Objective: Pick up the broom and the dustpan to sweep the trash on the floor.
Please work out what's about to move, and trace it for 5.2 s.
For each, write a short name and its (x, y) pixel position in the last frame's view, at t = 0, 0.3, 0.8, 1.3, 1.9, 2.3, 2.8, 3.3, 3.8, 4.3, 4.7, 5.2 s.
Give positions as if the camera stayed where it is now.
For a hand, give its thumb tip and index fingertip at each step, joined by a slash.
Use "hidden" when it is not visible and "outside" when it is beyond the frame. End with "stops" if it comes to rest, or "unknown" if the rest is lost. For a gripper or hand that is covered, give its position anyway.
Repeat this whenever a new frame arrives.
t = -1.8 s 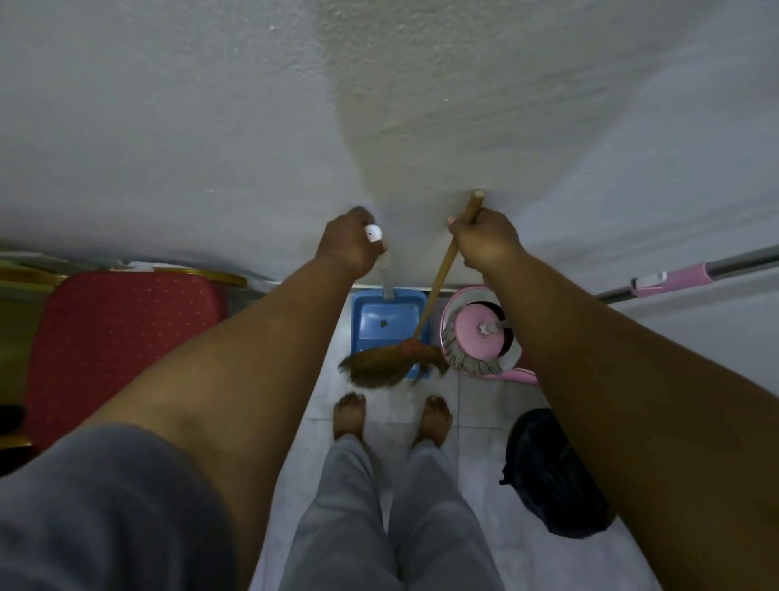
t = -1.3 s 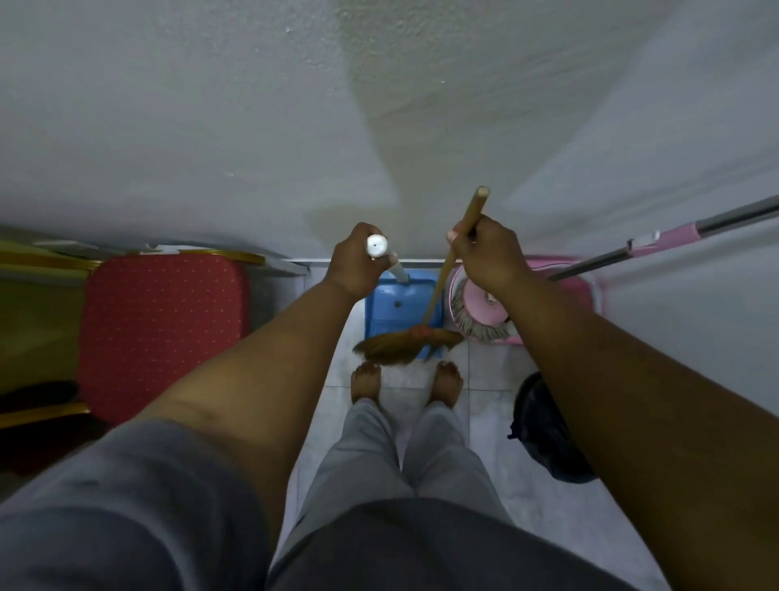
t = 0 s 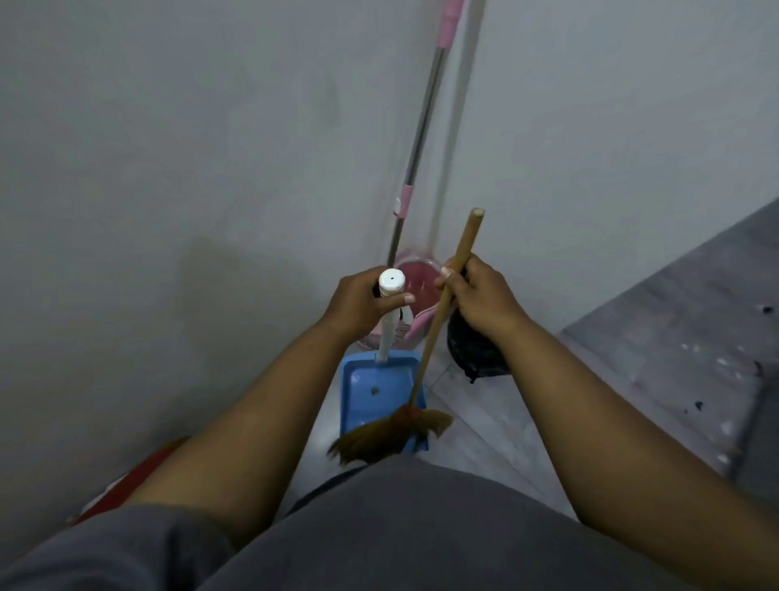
straw broom with wooden handle: (425, 359) (542, 434) outside outside outside outside outside outside outside outside outside outside
blue dustpan with long white handle: (381, 383) (472, 428) outside outside outside outside outside outside outside outside outside outside
left hand: (410, 303)/(403, 287) (535, 366)/(533, 348) outside outside outside outside outside outside outside outside outside outside
right hand: (442, 267)/(440, 274) (608, 354)/(603, 360) outside outside outside unknown

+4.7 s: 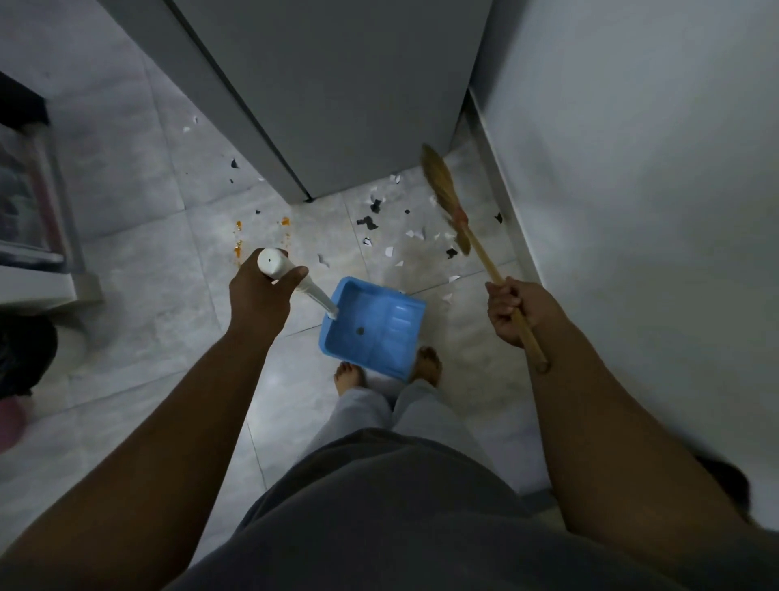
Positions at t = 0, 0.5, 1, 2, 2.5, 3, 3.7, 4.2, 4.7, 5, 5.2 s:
straw broom with wooden handle: (472, 241) (501, 257) (480, 258) (480, 242) (442, 234) (410, 228) (379, 232) (392, 268) (323, 250) (329, 266) (355, 271)
blue dustpan with long white handle: (365, 325) (374, 304) (379, 284) (350, 286) (337, 277) (305, 290) (297, 321) (278, 339) (260, 344) (255, 354) (253, 359)
pile of black and white paper scraps: (402, 232) (402, 232) (402, 232) (402, 232) (402, 232) (394, 228) (365, 242) (314, 289) stops
left hand: (305, 269)/(285, 260) (323, 267)/(304, 258) (318, 272)/(302, 267) (298, 272)/(283, 271) (283, 285)/(270, 282) (255, 297)/(239, 297) (240, 328)/(226, 330) (222, 341)/(208, 345) (200, 353)/(187, 356) (195, 362)/(181, 365) (193, 363)/(179, 367)
right hand: (502, 282)/(490, 286) (505, 299)/(506, 292) (501, 281)/(500, 274) (500, 276)/(499, 269) unknown

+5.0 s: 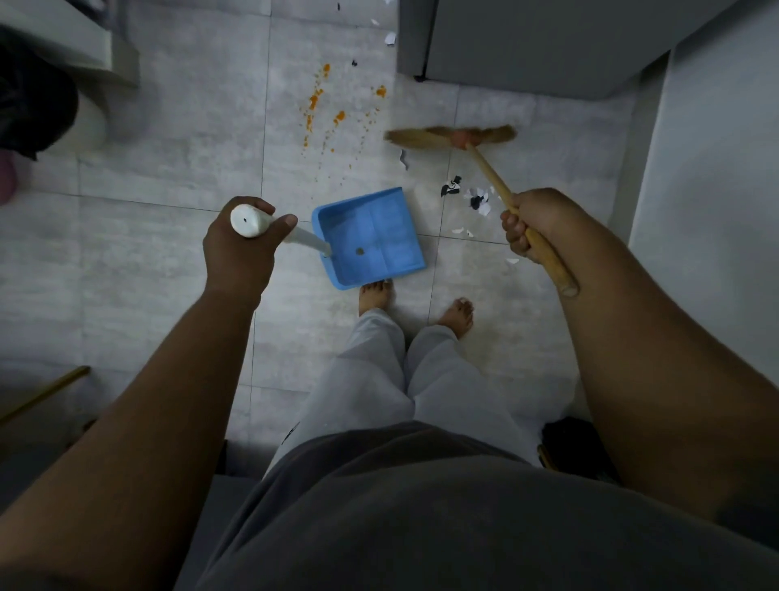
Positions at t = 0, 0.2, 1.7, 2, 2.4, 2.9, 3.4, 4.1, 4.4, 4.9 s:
straw broom with wooden handle: (489, 173) (520, 195) (604, 256) (636, 278) (592, 278) (612, 292) (556, 287) (516, 327) (545, 299) (537, 308)
blue dustpan with long white handle: (362, 241) (357, 245) (453, 220) (452, 221) (445, 222) (439, 219) (428, 217) (411, 216) (408, 220) (400, 226)
pile of black and white paper scraps: (472, 196) (482, 198) (556, 207) (551, 212) (541, 223) (495, 230) (478, 226) (427, 224) (425, 226) (416, 229)
left hand: (292, 218)/(271, 213) (289, 217)/(268, 214) (394, 199)/(379, 187) (396, 196)/(382, 184) (387, 197)/(375, 183) (379, 188)/(369, 173) (371, 190)/(360, 174) (349, 190)/(337, 175) (345, 189)/(333, 176) (330, 202)/(315, 189)
right hand: (510, 204)/(507, 213) (543, 229)/(540, 242) (615, 297)/(617, 299) (659, 340)/(654, 347) (609, 317)/(610, 322) (641, 345)/(637, 352) (585, 345)/(577, 354) (541, 383)/(541, 397) (567, 344)/(564, 352) (574, 361)/(569, 375)

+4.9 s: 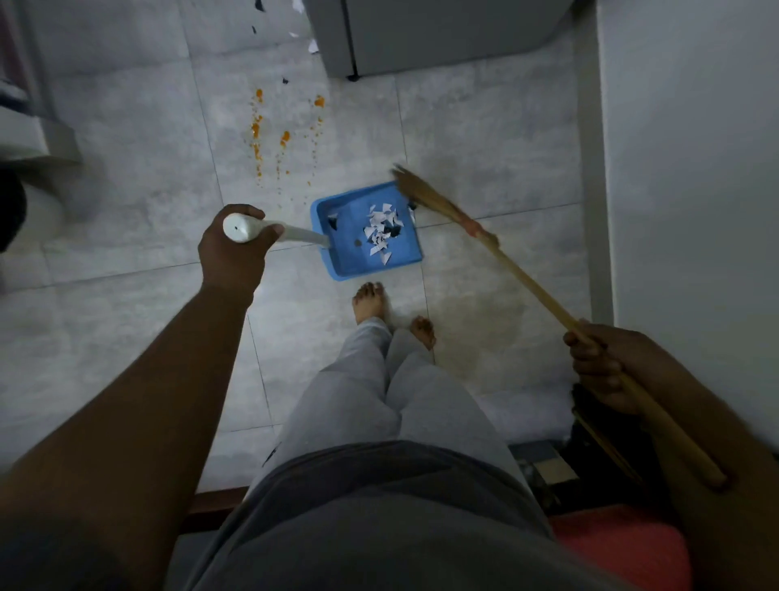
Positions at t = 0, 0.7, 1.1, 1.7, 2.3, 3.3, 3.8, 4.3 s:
straw broom with wooden handle: (523, 278) (478, 311) (479, 304) (414, 346) (345, 386) (178, 222) (0, 19) outside
blue dustpan with long white handle: (360, 233) (336, 277) (303, 302) (243, 341) (209, 362) outside outside outside
pile of black and white paper scraps: (382, 229) (357, 266) (332, 284) (279, 316) (249, 343) (99, 272) outside outside
left hand: (281, 228)/(262, 219) (257, 292)/(238, 283) (209, 311)/(189, 306) (168, 353)/(148, 349) (133, 380)/(109, 382) outside outside outside
right hand: (575, 322)/(573, 339) (520, 336)/(516, 353) (527, 340)/(519, 358) (469, 384)/(461, 408) (395, 408)/(386, 433) (267, 256)/(244, 290) (106, 51)/(74, 66) outside

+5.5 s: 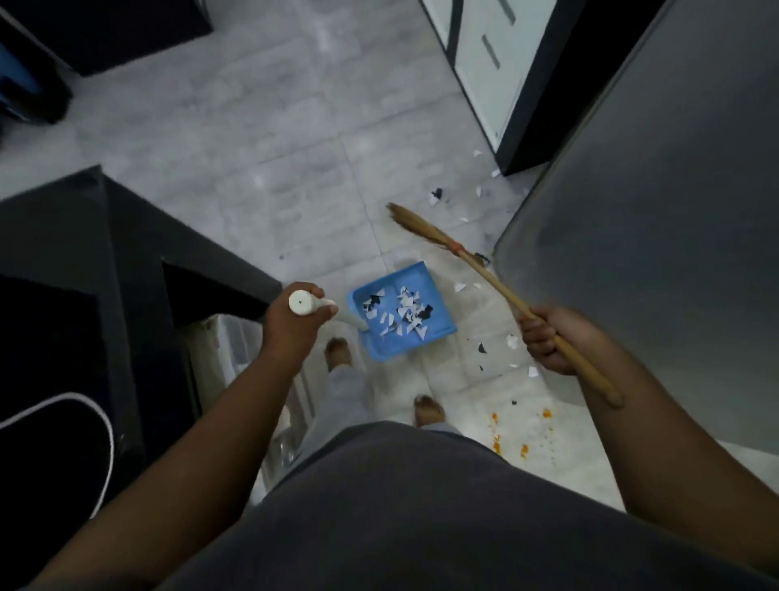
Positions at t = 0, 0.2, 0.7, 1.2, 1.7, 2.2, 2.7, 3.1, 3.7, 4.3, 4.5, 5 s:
straw broom with wooden handle: (489, 277) (486, 251) (492, 274) (497, 364) (490, 368) (493, 354) (505, 353) (485, 328) (462, 293) (407, 243) (397, 233) (369, 217)
blue dustpan with long white handle: (394, 313) (396, 269) (406, 230) (452, 250) (474, 229) (473, 241) (470, 226) (452, 209) (434, 189) (420, 135) (412, 117) (399, 111)
pile of black and white paper scraps: (405, 313) (405, 271) (413, 235) (458, 259) (475, 239) (474, 250) (470, 235) (455, 218) (435, 198) (419, 143) (410, 123) (399, 119)
left hand: (334, 311)/(322, 298) (339, 253)/(331, 238) (379, 191)/(383, 168) (440, 195)/(452, 181) (474, 183)/(488, 174) (477, 189)/(492, 183) (464, 175)/(478, 166) (451, 158)/(464, 146) (432, 133)/(445, 124) (428, 88)/(441, 78) (419, 77)/(432, 65) (406, 69)/(419, 57)
right hand: (525, 313)/(532, 319) (514, 291)/(518, 295) (495, 328)/(485, 329) (477, 409)/(464, 404) (457, 387)/(454, 372) (466, 371)/(464, 359) (480, 366)/(480, 358) (453, 357)/(447, 343) (433, 324)/(426, 312) (382, 261)/(379, 248) (360, 252)/(355, 236) (343, 231)/(342, 220)

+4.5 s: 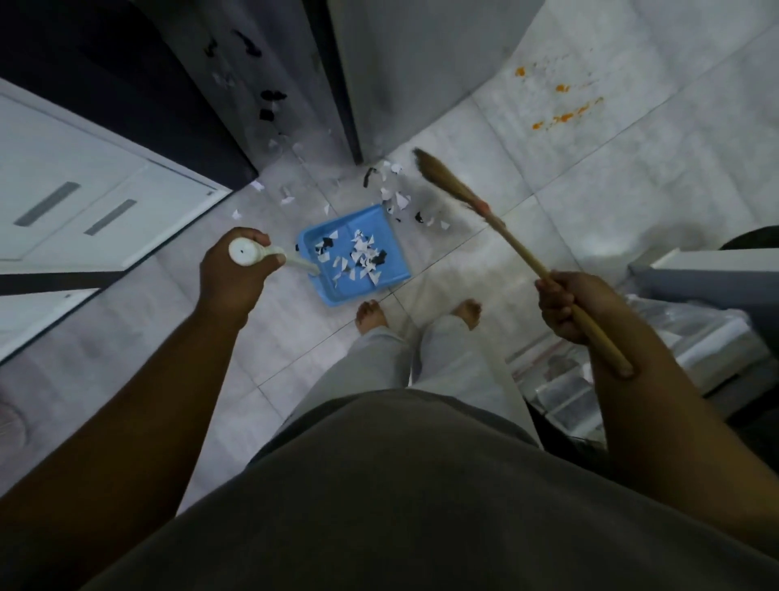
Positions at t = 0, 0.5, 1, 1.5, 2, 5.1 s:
straw broom with wooden handle: (506, 235) (471, 285) (485, 210) (412, 202) (429, 212) (220, 48)
blue dustpan with long white handle: (348, 256) (335, 279) (309, 274) (278, 283) (254, 307) hidden
pile of black and white paper scraps: (359, 256) (347, 277) (322, 271) (290, 275) (265, 299) hidden
left hand: (284, 260)/(268, 242) (268, 285)/(252, 268) (238, 298)/(215, 285) (201, 333)/(174, 318) (171, 356)/(154, 344) unknown
right hand: (545, 275)/(542, 284) (498, 313)/(499, 314) (519, 236)/(526, 235) (442, 222)/(440, 218) (468, 233)/(466, 240) (256, 58)/(249, 66)

